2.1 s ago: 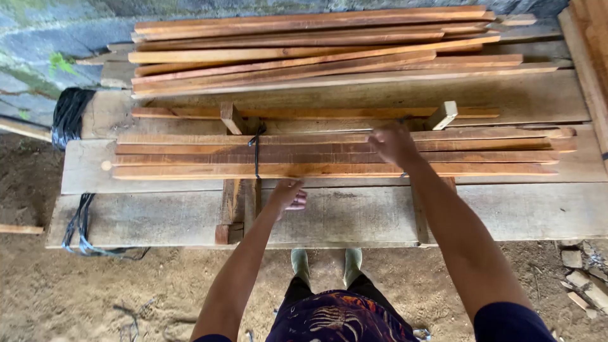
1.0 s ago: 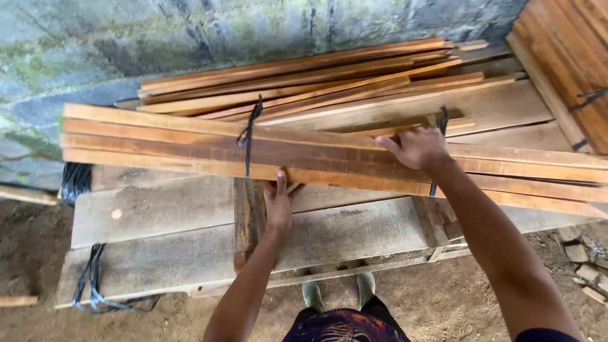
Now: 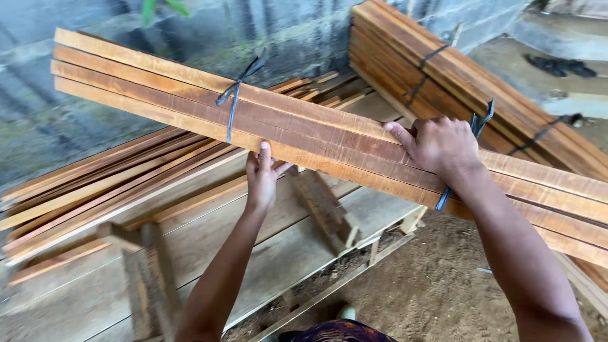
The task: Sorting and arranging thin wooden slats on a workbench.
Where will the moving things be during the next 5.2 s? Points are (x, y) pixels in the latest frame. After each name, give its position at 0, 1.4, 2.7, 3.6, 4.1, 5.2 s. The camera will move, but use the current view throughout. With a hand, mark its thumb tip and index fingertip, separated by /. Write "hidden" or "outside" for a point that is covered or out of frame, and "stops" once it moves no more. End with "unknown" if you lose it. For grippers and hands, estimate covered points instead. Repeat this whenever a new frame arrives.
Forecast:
tied bundle of wooden slats: (318, 139) (512, 66) (505, 66) (508, 60) (404, 41) (404, 41)
left hand: (264, 145)/(266, 139) (476, 38)/(456, 59) (483, 45)/(460, 31) (456, 62)/(472, 38) (429, 79)/(429, 71) (195, 221)/(192, 216)
right hand: (392, 128)/(418, 145) (562, 61)/(571, 84) (508, 73)/(514, 45) (481, 41)/(484, 29) (463, 66)/(458, 56) (310, 159)/(303, 138)

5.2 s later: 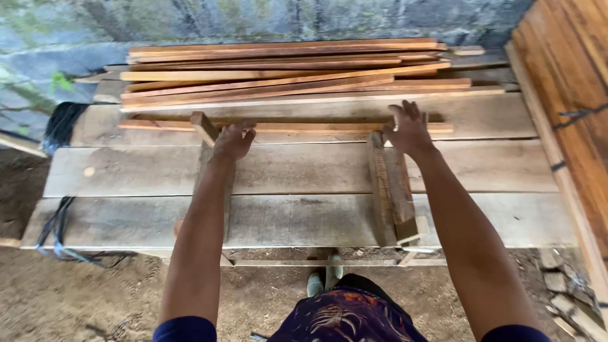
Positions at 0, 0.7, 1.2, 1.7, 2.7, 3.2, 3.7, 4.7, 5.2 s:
thin orange wooden slat: (287, 127) (287, 127) (287, 127) (287, 127) (285, 126) (288, 113) (285, 85) (294, 148) (292, 152)
left hand: (254, 132)/(253, 127) (195, 116)/(190, 107) (193, 101)/(192, 103) (206, 100)/(205, 108) (257, 117)/(248, 105) (247, 102)/(241, 93) (245, 79)/(223, 68) (251, 142)/(235, 134) (254, 144)/(244, 135)
right hand: (382, 130)/(388, 106) (374, 121)/(377, 113) (373, 112)/(382, 103) (350, 108)/(355, 105) (321, 107)/(328, 98) (330, 92)/(335, 86) (343, 75)/(345, 55) (326, 138)/(339, 124) (329, 143)/(337, 130)

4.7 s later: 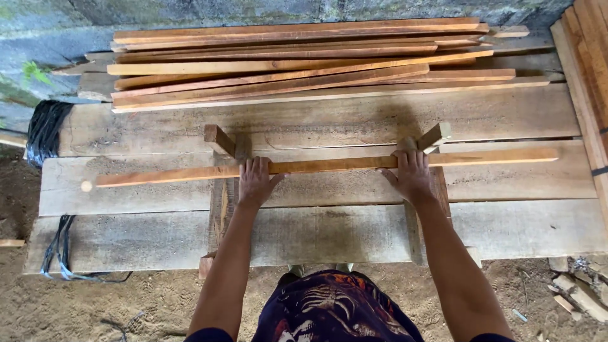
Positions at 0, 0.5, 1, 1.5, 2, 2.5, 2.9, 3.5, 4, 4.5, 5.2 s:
left hand: (288, 175)/(268, 165) (288, 170)/(274, 158) (282, 165)/(272, 160) (283, 166)/(272, 160) (282, 176)/(270, 164) (286, 166)/(278, 148) (285, 166)/(272, 157) (272, 165)/(272, 154) (291, 165)/(283, 155) (320, 155)/(316, 156) (275, 154)/(272, 154)
right hand: (378, 171)/(395, 154) (375, 169)/(385, 152) (375, 164)/(381, 154) (375, 152)/(377, 156) (378, 180)/(387, 168) (370, 162)/(373, 147) (376, 165)/(382, 157) (370, 165)/(376, 150) (370, 156)/(373, 151) (324, 159)/(326, 160) (385, 150)/(387, 148)

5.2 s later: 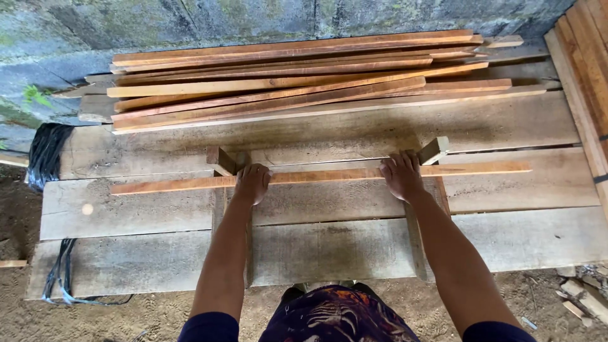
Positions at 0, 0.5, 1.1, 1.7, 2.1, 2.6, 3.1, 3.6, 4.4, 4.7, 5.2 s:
thin wooden slat with dark knots: (306, 89) (306, 89) (306, 89) (317, 91) (316, 100) (313, 113) (320, 115) (320, 146) (319, 167) (318, 165) (316, 170)
left hand: (271, 174)/(268, 173) (270, 169)/(265, 175) (265, 104)/(262, 93) (270, 103)/(260, 95) (265, 113)/(256, 100) (257, 123)/(251, 111) (271, 130)/(250, 114) (269, 159)/(249, 145) (280, 178)/(268, 161) (276, 176)/(271, 160) (305, 180)/(300, 162)
right hand: (380, 167)/(383, 165) (381, 159)/(385, 161) (371, 85)/(369, 67) (355, 88)/(364, 75) (364, 98)/(371, 82) (378, 108)/(381, 99) (377, 125)/(391, 99) (377, 152)/(394, 132) (366, 174)/(370, 152) (362, 172)/(366, 152) (318, 180)/(320, 158)

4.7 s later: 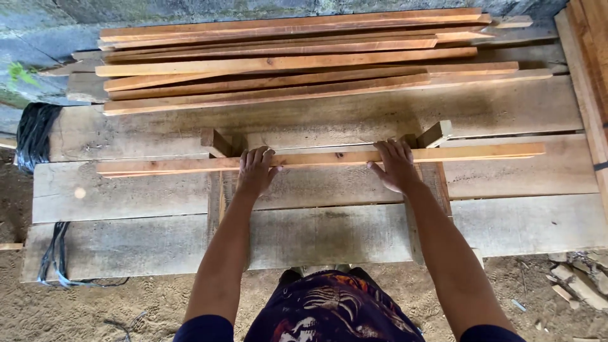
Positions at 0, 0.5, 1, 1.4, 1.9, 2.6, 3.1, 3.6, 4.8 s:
left hand: (279, 169)/(273, 152) (309, 173)/(303, 154) (265, 170)/(264, 151) (252, 172)/(252, 157) (263, 168)/(255, 161) (281, 146)/(268, 157) (276, 149)/(267, 161) (273, 145)/(271, 154) (259, 74)/(256, 60)
right hand: (369, 166)/(374, 145) (322, 174)/(325, 151) (362, 167)/(361, 149) (382, 168)/(386, 148) (378, 169)/(388, 152) (361, 146)/(376, 157) (362, 136)/(375, 154) (365, 138)/(373, 145) (366, 64)/(365, 49)

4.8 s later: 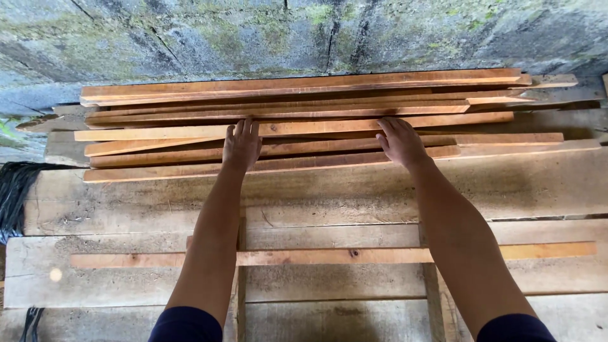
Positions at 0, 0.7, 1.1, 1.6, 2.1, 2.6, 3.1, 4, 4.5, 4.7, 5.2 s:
thin yellowish wooden slat: (296, 127) (301, 141) (307, 146) (314, 180) (316, 290) (313, 311) (311, 317) (311, 301) stops
left hand: (257, 140)/(255, 126) (258, 146)/(256, 137) (256, 144)/(254, 142) (254, 184)/(246, 171) (264, 286)/(239, 269) (273, 311)/(256, 295) (270, 315)/(258, 302) (259, 301)/(255, 293) (259, 296)/(255, 288) (255, 302)/(251, 292) (260, 296)/(252, 287)
right hand: (379, 136)/(378, 120) (383, 140)/(389, 127) (399, 151)/(407, 136) (409, 182)/(431, 176) (397, 297)/(426, 278) (377, 314)/(399, 297) (389, 318)/(401, 307) (387, 304)/(395, 293) (392, 290)/(393, 288) (392, 297)/(398, 289) (397, 292)/(399, 292)

